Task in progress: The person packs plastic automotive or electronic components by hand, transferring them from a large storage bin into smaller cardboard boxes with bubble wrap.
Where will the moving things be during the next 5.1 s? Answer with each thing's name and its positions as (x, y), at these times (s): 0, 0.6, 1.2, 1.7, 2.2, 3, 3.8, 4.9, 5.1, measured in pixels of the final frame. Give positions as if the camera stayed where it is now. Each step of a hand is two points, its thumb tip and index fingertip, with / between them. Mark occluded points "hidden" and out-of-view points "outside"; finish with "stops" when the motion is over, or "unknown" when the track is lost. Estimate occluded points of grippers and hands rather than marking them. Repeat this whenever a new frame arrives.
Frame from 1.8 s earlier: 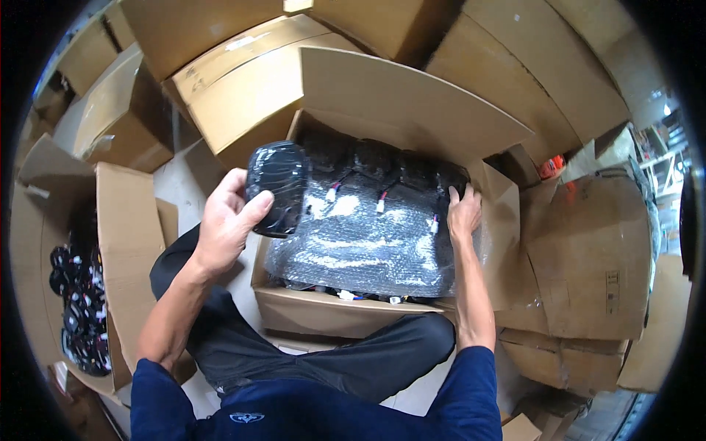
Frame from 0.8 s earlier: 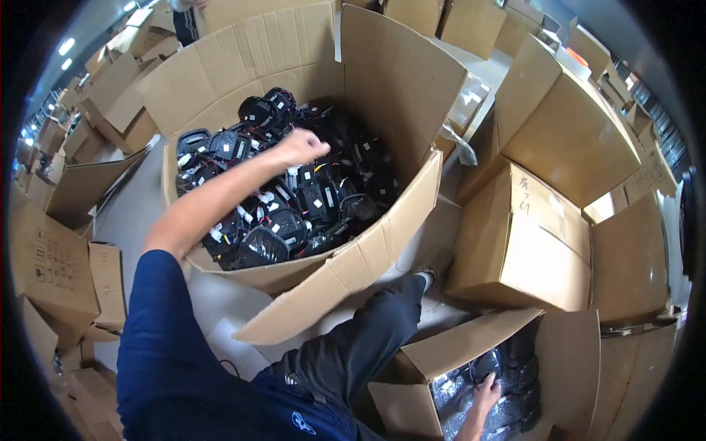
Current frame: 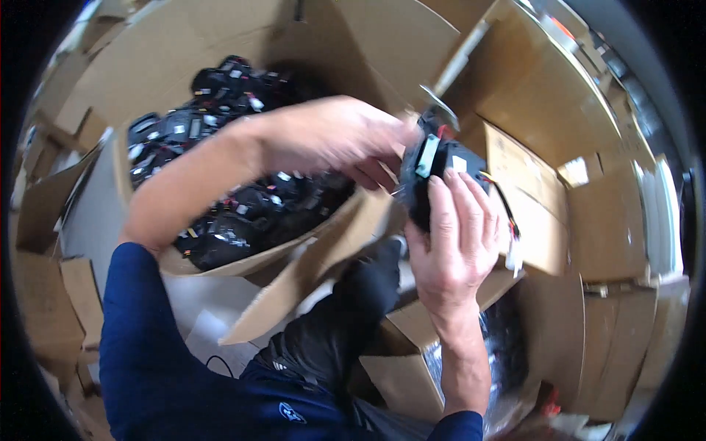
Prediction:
black plastic component with wire: (441, 176) (489, 344) (482, 344) stops
black plastic component with wire: hidden hidden (473, 273) (497, 385) (491, 363) (490, 371) stops
black plastic component with wire: hidden hidden hidden hidden (337, 110) (467, 424) (493, 386) hidden hidden
black plastic component with wire: hidden hidden hidden hidden hidden hidden hidden (238, 182) (252, 91)
left hand: (405, 135)/(402, 150) (308, 173)/(306, 159) (475, 224)/(484, 197) (297, 137)/(299, 133) (328, 92)/(334, 71) (476, 410)/(489, 408) (474, 387)/(483, 384) (228, 168)/(228, 155) (220, 95)/(215, 98)
right hand: (423, 216)/(444, 183) (501, 355)/(493, 355) (462, 308)/(499, 256) (503, 396)/(511, 382) (493, 361)/(497, 348) (484, 432)/(472, 399) (493, 395)/(506, 392) (476, 389)/(482, 383) (489, 374)/(494, 367)

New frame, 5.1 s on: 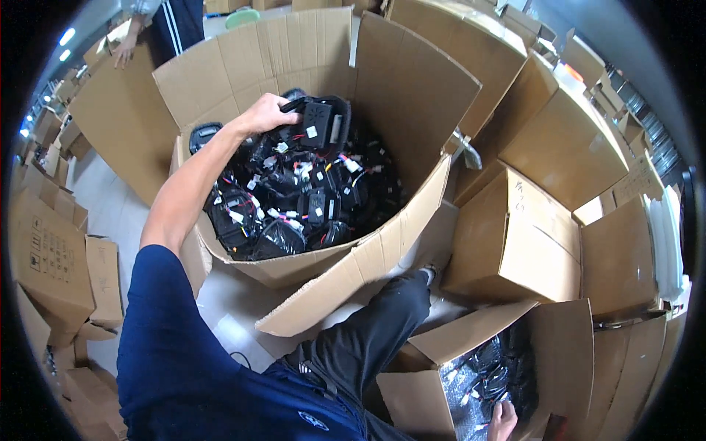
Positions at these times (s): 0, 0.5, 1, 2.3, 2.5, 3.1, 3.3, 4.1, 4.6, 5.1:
black plastic component with wire: (324, 123) (467, 185) (544, 380) (456, 376) stops
black plastic component with wire: hidden hidden hidden (515, 409) (476, 407) (471, 405) stops
black plastic component with wire: hidden (420, 131) (455, 117) (482, 382) (486, 348) (480, 438) (510, 422) (471, 431) stops
black plastic component with wire: hidden hidden hidden hidden hidden hidden hidden (272, 238) (412, 226) outside
left hand: (299, 121)/(292, 122) (402, 144)/(407, 108) (445, 117)/(438, 82) (503, 363)/(508, 366) (494, 329)/(500, 334) (488, 425)/(497, 425) (501, 398)/(506, 391) (291, 224)/(285, 213) (408, 185)/(411, 177) (453, 274)/(453, 258)
right hand: (498, 404)/(503, 399) (511, 227)/(446, 198) (536, 380)/(537, 370) (504, 411)/(508, 409) (483, 416)/(481, 414) (496, 428)/(474, 408) (514, 427)/(507, 414) (479, 435)/(480, 437) (479, 390)/(505, 369) outside

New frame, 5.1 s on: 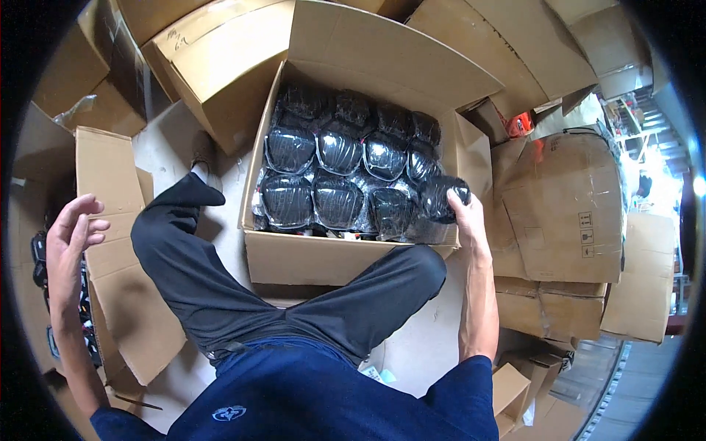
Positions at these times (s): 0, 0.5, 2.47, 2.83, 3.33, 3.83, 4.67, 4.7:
black plastic component with wire: (443, 198) (418, 213) hidden hidden hidden hidden hidden hidden
clear bubble wrap sheet: hidden hidden (530, 283) (366, 177) (358, 159) (342, 156) (339, 167) (339, 167)
left hand: (88, 215)/(95, 196) (388, 223)/(393, 189) (399, 214)/(399, 192) (260, 63)/(252, 67) (314, 181)/(325, 145) (295, 212)/(292, 184) (104, 359)/(97, 330) (104, 359)/(98, 332)
right hand: (444, 190)/(440, 187) (420, 228)/(433, 206) (646, 310)/(642, 297) (529, 150)/(522, 153) (465, 128)/(469, 130) (397, 179)/(400, 157) (394, 195)/(404, 189) (394, 194)/(403, 190)

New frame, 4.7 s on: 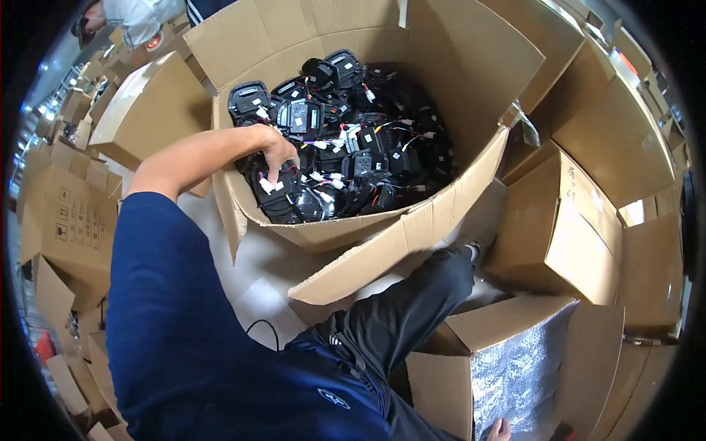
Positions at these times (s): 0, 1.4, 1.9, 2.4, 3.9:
black plastic component with wire: hidden (470, 69) (505, 281) (561, 377) (551, 337)
black plastic component with wire: (278, 193) (465, 13) (519, 204) (554, 284) (539, 366)
left hand: (267, 188)/(291, 172) outside/(448, 18) (502, 167)/(520, 198) (569, 268)/(560, 279) (452, 80)/(441, 89)
right hand: (496, 419)/(498, 421) (486, 288)/(456, 267) (504, 321)/(558, 285) (571, 378)/(569, 374) (546, 377)/(538, 382)

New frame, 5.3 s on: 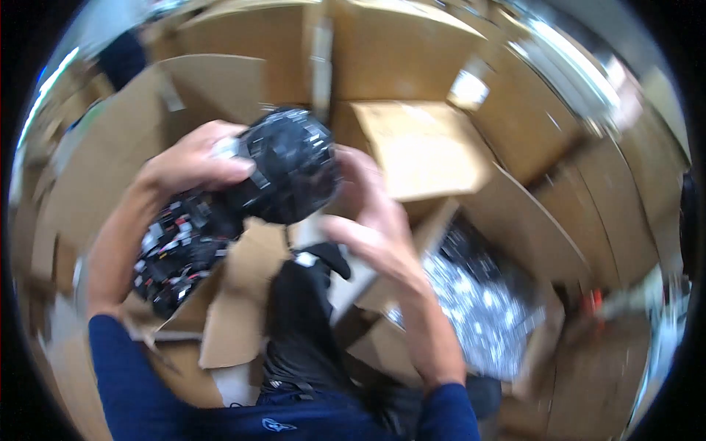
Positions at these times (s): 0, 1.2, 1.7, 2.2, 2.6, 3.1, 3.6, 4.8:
black plastic component with wire: (287, 165) hidden (509, 286) stops
black plastic component with wire: (234, 198) (527, 286) (531, 299) stops
black plastic component with wire: hidden hidden (199, 210) (218, 219) (227, 224) (241, 154) (467, 279) (448, 279)
black plastic component with wire: hidden hidden hidden hidden hidden (216, 176) (370, 352) (344, 363)
left hand: (245, 166)/(255, 160) (466, 343)/(510, 332) (194, 179)/(191, 176) (213, 207)/(209, 198) (220, 210)/(219, 198) (214, 133)/(220, 136) (364, 210)/(341, 248) (347, 365)/(349, 349)
right hand: (330, 222)/(349, 160) (538, 303)/(538, 296) (538, 302)/(538, 311) (527, 307)/(530, 308) (499, 309)/(503, 301) (371, 279)/(362, 243) (463, 278)/(472, 271) (381, 365)/(386, 363)

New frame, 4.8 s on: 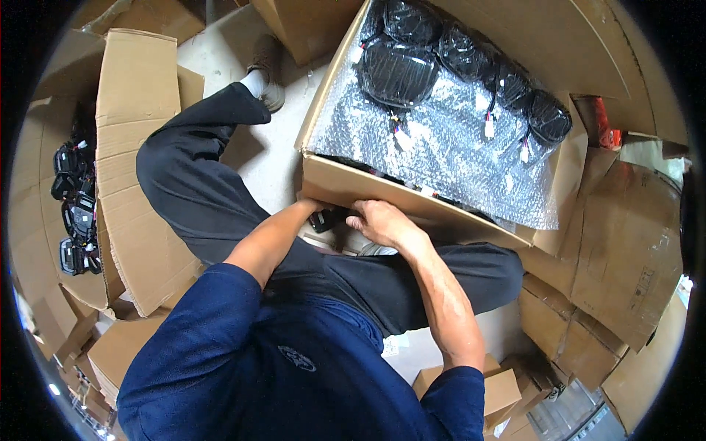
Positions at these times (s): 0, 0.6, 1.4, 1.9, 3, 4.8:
black plastic component with wire: (325, 218) (237, 100) (471, 119) (462, 102) stops
left hand: (331, 220)/(329, 198) (239, 124)/(208, 108) (48, 165)/(40, 161) (112, 182)/(106, 163) unknown
right hand: (350, 221)/(358, 214) (328, 192)/(314, 187) (488, 119)/(488, 128) (490, 149)/(504, 144) (129, 132)/(117, 157) (569, 238)/(565, 197)

